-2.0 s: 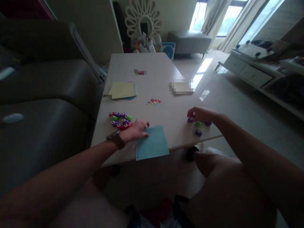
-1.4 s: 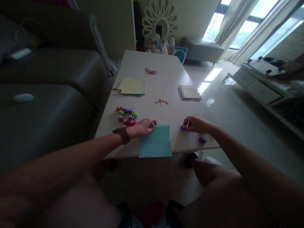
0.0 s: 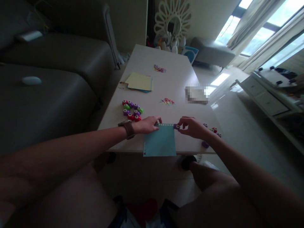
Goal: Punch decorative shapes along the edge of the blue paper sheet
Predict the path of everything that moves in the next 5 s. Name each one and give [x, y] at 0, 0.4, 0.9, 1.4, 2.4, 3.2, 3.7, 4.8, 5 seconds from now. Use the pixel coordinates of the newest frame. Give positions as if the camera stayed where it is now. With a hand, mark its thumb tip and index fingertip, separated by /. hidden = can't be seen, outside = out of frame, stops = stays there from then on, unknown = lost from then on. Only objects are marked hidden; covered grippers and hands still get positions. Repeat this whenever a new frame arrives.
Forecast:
purple craft punch: [177, 127] [174, 131] [174, 131] [174, 131] [173, 130] [174, 130] [173, 130] [185, 125] [184, 126]
left hand: [158, 129]/[162, 125] [160, 134]/[163, 126] [162, 143]/[169, 137] [161, 143]/[170, 136] [161, 143]/[172, 130] [160, 142]/[175, 129] [160, 142]/[174, 130] [161, 143]/[169, 137] [160, 143]/[168, 137]
right hand: [179, 130]/[179, 128] [175, 134]/[175, 133] [174, 131]/[175, 132] [173, 130]/[174, 131] [172, 129]/[173, 130] [172, 130]/[173, 129] [173, 130]/[174, 129] [183, 129]/[179, 126] [183, 126]/[176, 116]

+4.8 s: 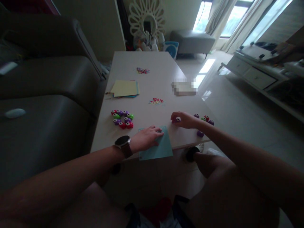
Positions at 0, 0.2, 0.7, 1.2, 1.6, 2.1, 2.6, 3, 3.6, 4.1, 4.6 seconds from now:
purple craft punch: [178, 120] [177, 121] [177, 121] [178, 121] [165, 122] [151, 119] [135, 120] [131, 121] stops
green craft punch: [201, 122] [201, 122] [201, 122] [201, 122] [201, 122] [201, 122] [201, 122] [201, 122] [197, 124] [186, 126] [184, 126]
left hand: [157, 143]/[164, 136] [157, 144]/[164, 136] [157, 144]/[164, 136] [158, 143]/[165, 134] [165, 129]/[164, 121] [154, 123]/[153, 119] [135, 122]/[133, 121] [145, 129]/[146, 124] [153, 132]/[151, 124] [152, 136]/[151, 127] [152, 137]/[153, 127]
right hand: [176, 124]/[172, 122] [176, 121]/[167, 114] [173, 123]/[166, 116] [179, 124]/[174, 119] [168, 127]/[165, 121] [166, 130]/[163, 127] [167, 140]/[164, 141] [189, 116]/[187, 116] [199, 125]/[195, 122] [191, 125]/[188, 124] [189, 128]/[182, 126]

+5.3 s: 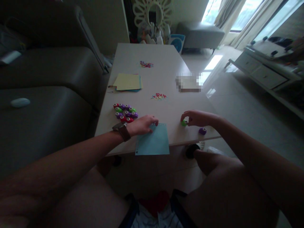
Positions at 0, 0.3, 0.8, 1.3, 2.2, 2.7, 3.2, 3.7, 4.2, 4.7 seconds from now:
green craft punch: [184, 123] [184, 123] [182, 123] [175, 122] [168, 125] [168, 126] [166, 127] [167, 124] stops
left hand: [152, 131]/[156, 128] [151, 131]/[156, 128] [154, 132]/[156, 126] [153, 131]/[156, 126] [154, 133]/[157, 125] [155, 132]/[159, 122] [157, 137]/[161, 128] [156, 136]/[158, 125] stops
right hand: [188, 124]/[182, 124] [188, 123]/[181, 124] [186, 124]/[181, 124] [178, 126]/[176, 123] [171, 129]/[171, 125] [171, 129]/[169, 127] [170, 130]/[169, 128] [169, 127]/[171, 125] stops

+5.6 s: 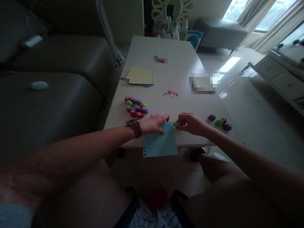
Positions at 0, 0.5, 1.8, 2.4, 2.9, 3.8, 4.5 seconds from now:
green craft punch: [176, 124] [174, 126] [173, 128] [174, 128] [182, 121] [187, 122] [181, 121]
left hand: [163, 134]/[168, 123] [164, 134]/[168, 125] [163, 133]/[173, 127] [163, 133]/[172, 125] [163, 133]/[167, 131] unknown
right hand: [177, 127]/[180, 126] [176, 129]/[176, 127] [173, 127]/[174, 127] [174, 126]/[175, 127] [183, 124]/[181, 121] [186, 118]/[182, 112] [183, 125]/[179, 117]

